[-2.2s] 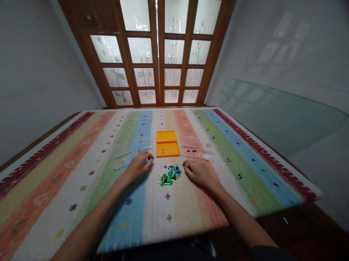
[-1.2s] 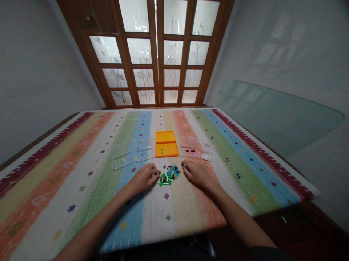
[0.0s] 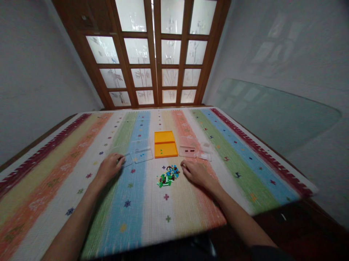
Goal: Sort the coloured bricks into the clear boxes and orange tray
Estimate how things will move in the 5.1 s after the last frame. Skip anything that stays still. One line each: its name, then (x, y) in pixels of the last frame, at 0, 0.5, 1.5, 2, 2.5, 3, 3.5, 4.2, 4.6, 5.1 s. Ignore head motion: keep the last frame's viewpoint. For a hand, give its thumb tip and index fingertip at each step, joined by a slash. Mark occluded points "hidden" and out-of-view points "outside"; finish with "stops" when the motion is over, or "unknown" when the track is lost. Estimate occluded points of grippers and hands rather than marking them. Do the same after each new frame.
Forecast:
small pale yellow brick: hidden (164, 169) (123, 159) (122, 160) (121, 162) (121, 162) (121, 162) (121, 162) hidden hidden
small pale yellow brick: hidden hidden hidden hidden hidden hidden hidden (156, 165) (121, 159) hidden
left hand: (124, 158)/(124, 161) (162, 170)/(165, 171) (124, 159)/(124, 161) (134, 159)/(136, 160) (163, 174)/(166, 178) (164, 176)/(165, 178) (163, 177)/(165, 181) (155, 168)/(155, 169) (122, 160)/(122, 162) (141, 164)/(143, 165)

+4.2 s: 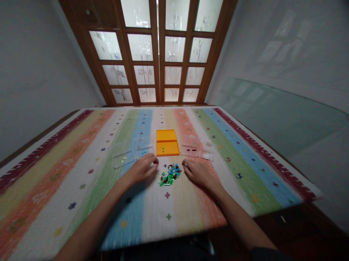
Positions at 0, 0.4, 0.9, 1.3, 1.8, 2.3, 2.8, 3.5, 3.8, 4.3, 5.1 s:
small pale yellow brick: (158, 163) (123, 156) hidden hidden hidden hidden hidden hidden hidden hidden hidden
small pale yellow brick: hidden hidden hidden hidden hidden (155, 164) (120, 156) hidden hidden hidden hidden
small pale yellow brick: hidden hidden hidden hidden hidden hidden hidden hidden hidden (164, 169) (123, 157)
left hand: (156, 166)/(157, 167) (123, 157)/(123, 159) (143, 162)/(144, 162) (167, 178)/(167, 179) (166, 177)/(168, 179) (153, 167)/(154, 168) (119, 157)/(120, 159) (164, 172)/(165, 174) (166, 171)/(164, 175) (163, 170)/(162, 173) (123, 156)/(123, 159)

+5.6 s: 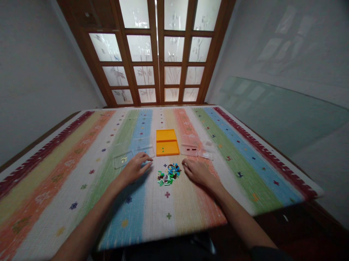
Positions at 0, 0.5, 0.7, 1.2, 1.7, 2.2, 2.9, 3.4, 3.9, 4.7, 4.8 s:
small pale yellow brick: hidden hidden hidden (165, 166) (124, 157) hidden hidden hidden hidden hidden hidden
small pale yellow brick: hidden hidden hidden hidden hidden hidden hidden (159, 165) (124, 155) hidden hidden
left hand: (150, 163)/(152, 163) (166, 170)/(168, 173) (165, 170)/(166, 174) (162, 168)/(163, 171) (124, 158)/(125, 159) (155, 168)/(156, 168) (166, 174)/(166, 177) (158, 166)/(158, 167) (124, 157)/(125, 153) (128, 160)/(133, 156) (128, 161)/(133, 156)
right hand: (186, 167)/(184, 168) (185, 167)/(184, 168) (185, 167)/(184, 168) (185, 167)/(184, 168) (185, 167)/(184, 168) (185, 167)/(184, 168) (185, 167)/(184, 168) (185, 167)/(184, 168) (186, 167)/(184, 168) (161, 184)/(154, 174) (163, 186)/(156, 175)

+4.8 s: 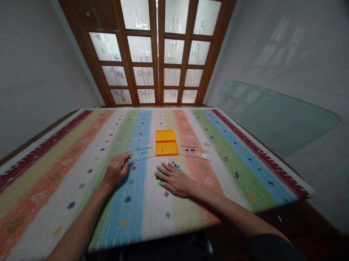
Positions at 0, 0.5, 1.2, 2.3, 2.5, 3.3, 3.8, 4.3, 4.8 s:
small pale yellow brick: hidden hidden hidden hidden (169, 170) (120, 158) hidden hidden hidden
left hand: (128, 160)/(133, 155) (129, 162)/(134, 157) (133, 163)/(136, 158) (169, 173)/(170, 174) (170, 173)/(170, 174) (120, 159)/(120, 160) (150, 164)/(152, 164) (169, 169)/(170, 171) (160, 169)/(162, 171)
right hand: (162, 185)/(155, 175) (159, 193)/(153, 177) (186, 166)/(189, 170) (190, 164)/(191, 169) (189, 165)/(188, 167) (188, 166)/(186, 167) stops

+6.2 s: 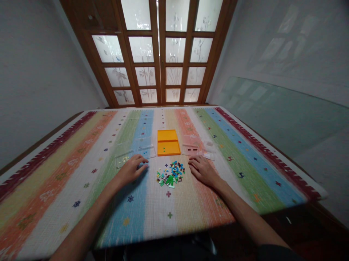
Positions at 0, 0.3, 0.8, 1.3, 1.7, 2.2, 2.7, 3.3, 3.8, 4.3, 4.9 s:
small pale yellow brick: hidden (159, 170) (138, 153) (129, 155) hidden hidden hidden hidden hidden hidden hidden
small pale yellow brick: hidden hidden hidden hidden hidden hidden (164, 166) (130, 156) hidden hidden hidden
left hand: (147, 165)/(148, 165) (159, 169)/(160, 172) (139, 154)/(139, 157) (130, 154)/(130, 156) (157, 162)/(159, 164) (166, 170)/(164, 175) (161, 167)/(163, 169) (130, 157)/(131, 159) (165, 163)/(167, 163) (172, 166)/(173, 168) (171, 169)/(173, 170)

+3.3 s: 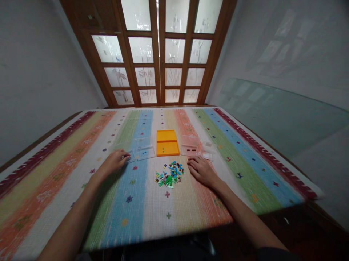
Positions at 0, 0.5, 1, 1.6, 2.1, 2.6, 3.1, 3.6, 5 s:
left hand: (129, 157)/(130, 159) (164, 163)/(166, 164) (171, 167)/(172, 169) (170, 169)/(172, 170) (170, 169)/(172, 170) (171, 169)/(171, 171) (173, 169)/(171, 172) (170, 170)/(172, 172) (126, 156)/(127, 155)

